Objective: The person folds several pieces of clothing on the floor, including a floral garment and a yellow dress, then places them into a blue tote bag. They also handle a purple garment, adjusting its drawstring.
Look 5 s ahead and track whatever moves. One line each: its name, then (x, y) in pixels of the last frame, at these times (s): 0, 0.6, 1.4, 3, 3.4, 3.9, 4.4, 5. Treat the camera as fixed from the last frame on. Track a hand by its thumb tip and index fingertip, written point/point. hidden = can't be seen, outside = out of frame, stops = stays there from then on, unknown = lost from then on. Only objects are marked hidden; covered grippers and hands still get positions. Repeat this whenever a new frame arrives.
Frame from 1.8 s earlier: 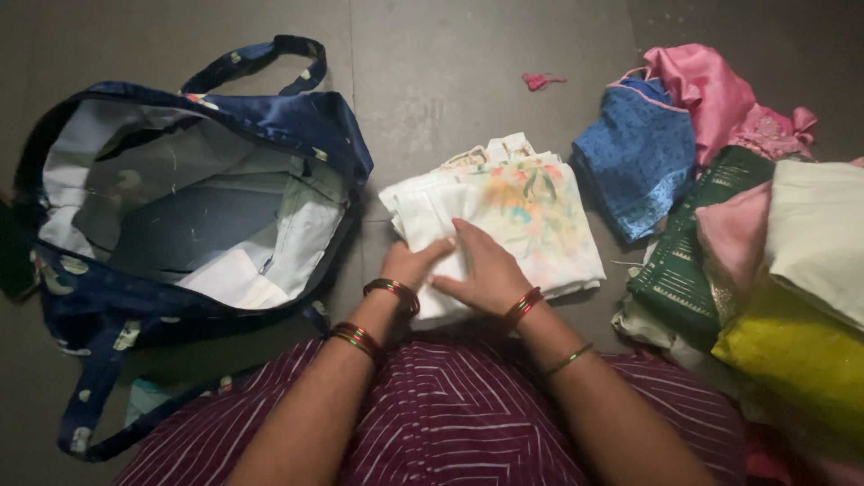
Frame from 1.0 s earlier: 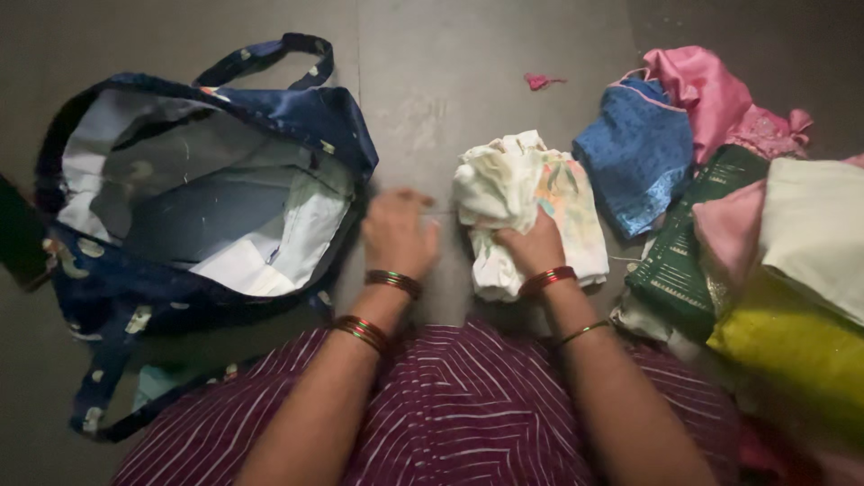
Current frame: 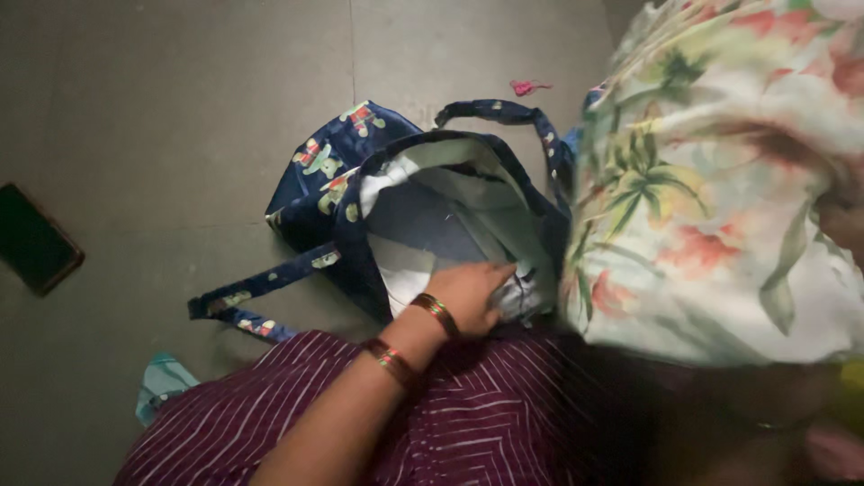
white floral garment: (715, 189) (508, 212) (530, 244) (531, 226) (467, 222) (485, 239) (488, 235) (497, 236)
blue teddy-print tote bag: (425, 223) (360, 184) (439, 208) (518, 232) (502, 236) (504, 236) (500, 232) (486, 236)
left hand: (493, 308)/(512, 266) (406, 216)/(407, 176) (432, 244)/(469, 200) (447, 259)/(467, 180) (387, 221)/(394, 148) (391, 218)/(394, 148) (409, 210)/(386, 151) (396, 225)/(384, 179)
right hand: (778, 115)/(779, 62) (550, 230)/(537, 202) (567, 230)/(557, 220) (439, 256)/(422, 200) (495, 282)/(488, 211) (557, 213)/(559, 205) (536, 228)/(539, 206) (546, 186)/(560, 143)

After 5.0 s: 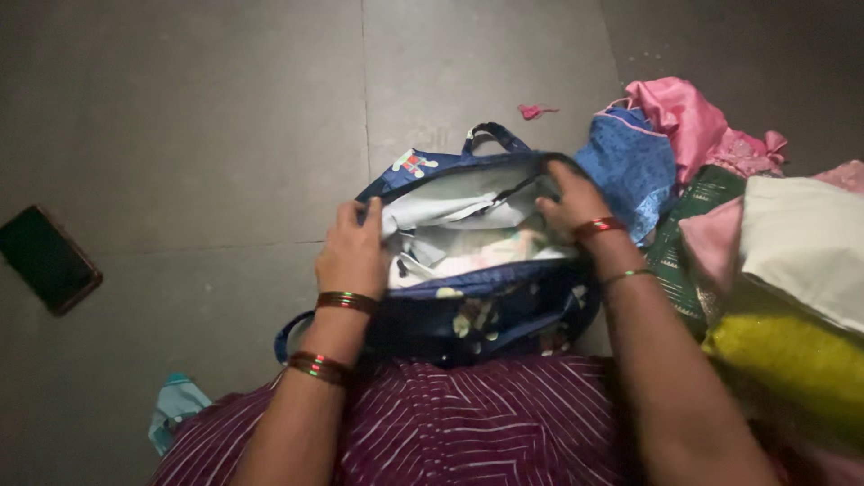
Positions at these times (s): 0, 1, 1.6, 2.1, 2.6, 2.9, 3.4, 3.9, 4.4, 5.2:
white floral garment: (489, 251) (485, 266) (464, 260) (480, 265) (481, 271) (469, 266) (464, 269) (460, 260) (471, 261) (493, 267)
blue teddy-print tote bag: (475, 257) (481, 252) (465, 247) (477, 251) (479, 256) (480, 255) (486, 252) (486, 246) (491, 241) (482, 255)
left hand: (386, 244)/(373, 198) (449, 282)/(461, 264) (434, 268)/(432, 270) (445, 264)/(445, 262) (440, 289)/(442, 276) (431, 283)/(435, 253) (402, 254)/(369, 192) (393, 254)/(373, 206) (398, 229)/(387, 194) (397, 220)/(384, 193)
right hand: (536, 201)/(550, 159) (502, 254)/(515, 208) (486, 286)/(489, 239) (507, 252)/(516, 221) (512, 241)/(509, 225) (515, 235)/(514, 216) (525, 247)/(518, 222) (502, 269)/(486, 241) (440, 271)/(444, 259) (425, 290)/(416, 262)

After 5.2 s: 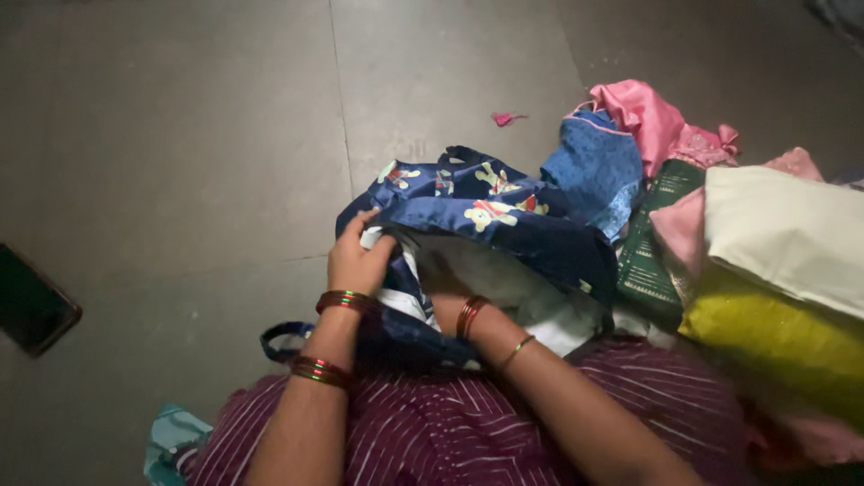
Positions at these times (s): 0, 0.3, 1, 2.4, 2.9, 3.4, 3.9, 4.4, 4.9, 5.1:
blue teddy-print tote bag: (475, 263) (476, 280) (479, 281) (487, 280) (485, 278) (484, 278) (490, 279) (484, 279) stops
cream folded cloth: (787, 232) (787, 232) (787, 232) (787, 232) (787, 232) (803, 228) (661, 110) (569, 157) (573, 162) (573, 162)
left hand: (390, 235)/(374, 210) (388, 231)/(380, 199) (388, 227)/(368, 195) (410, 242)/(390, 209) stops
right hand: (420, 302)/(409, 275) (408, 356)/(392, 341) (526, 274)/(510, 235) (631, 218)/(630, 207) (710, 249)/(701, 249) (778, 223)/(771, 205) (691, 144)/(691, 126) (588, 204)/(591, 206) (667, 240)/(740, 207) (682, 256)/(778, 222)

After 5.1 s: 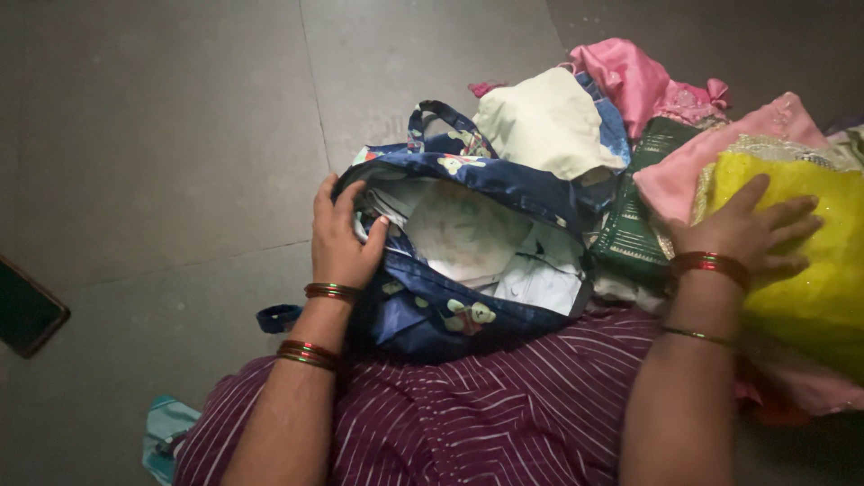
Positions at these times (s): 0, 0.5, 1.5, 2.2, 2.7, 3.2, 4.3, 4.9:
blue teddy-print tote bag: (464, 254) (469, 252) (468, 252) (451, 133) stops
yellow embroidered dress: (794, 250) (784, 245) (794, 233) (784, 221) (768, 217) (491, 142) (444, 246) (438, 248)
left hand: (382, 218)/(358, 181) (385, 220)/(361, 182) (379, 221)/(358, 186) (431, 246)/(431, 206) (420, 248)/(422, 213) (370, 212)/(392, 196) (317, 186)/(345, 183) (301, 190)/(333, 193)
right hand: (670, 217)/(767, 175) (760, 215)/(813, 201) outside outside/(854, 221) (829, 247)/outside (513, 267)/(497, 220) (499, 239)/(499, 201) (531, 229)/(546, 196)

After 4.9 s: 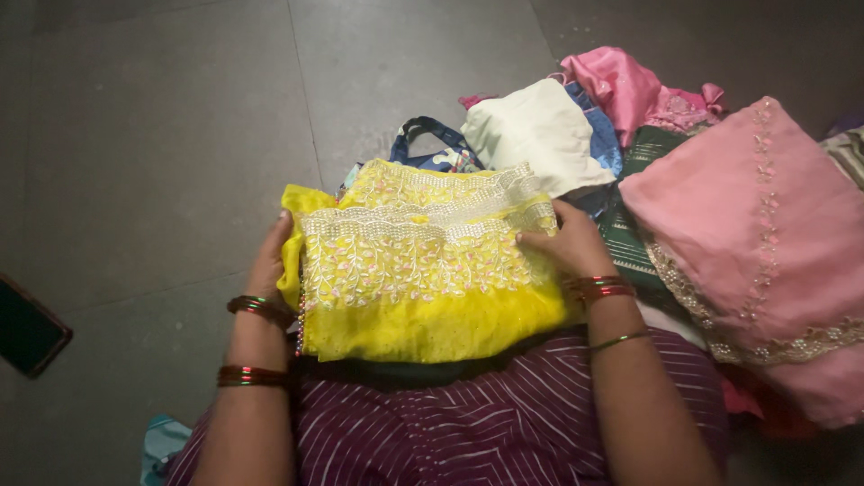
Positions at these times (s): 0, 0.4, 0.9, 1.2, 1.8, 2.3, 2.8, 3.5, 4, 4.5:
yellow embroidered dress: (427, 266) (433, 268) (437, 261) (435, 244) (397, 322) (410, 334) (406, 329) (391, 263) (397, 297) (398, 297)
purple drawstring garment: hidden hidden hidden hidden (477, 257) (447, 239) (443, 260) (353, 320) (596, 164) (674, 187)
left hand: (291, 214)/(323, 214) (345, 266)/(339, 226) (354, 257)/(343, 217) (345, 241)/(321, 192) (318, 231)/(322, 222) (363, 303)/(304, 242) (364, 265)/(345, 218) (297, 238)/(289, 215) (350, 266)/(325, 228) (351, 280)/(327, 237)
right hand: (521, 240)/(535, 207) (507, 246)/(530, 200) (529, 236)/(532, 205) (545, 254)/(535, 195) (457, 430)/(407, 405) (455, 275)/(461, 216) (447, 284)/(440, 229) (411, 363)/(374, 348) (705, 168)/(713, 153) unknown

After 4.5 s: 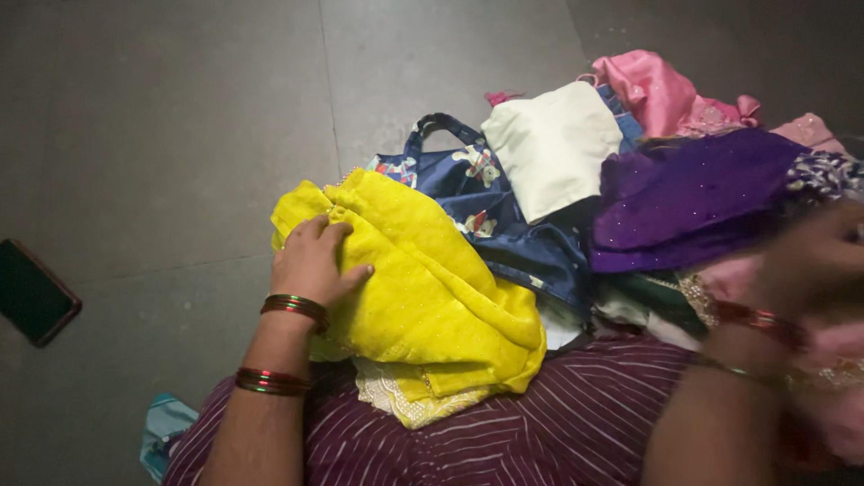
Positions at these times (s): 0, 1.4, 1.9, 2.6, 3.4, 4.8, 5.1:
yellow embroidered dress: (412, 290) (437, 250) (430, 252) (417, 259) (389, 256) (412, 239) (436, 244)
left hand: (366, 270)/(344, 225) (357, 254)/(322, 213) (386, 268)/(356, 280) (369, 254)/(343, 263) (423, 250)/(375, 202) (503, 181)/(476, 148) (476, 269)/(448, 229)

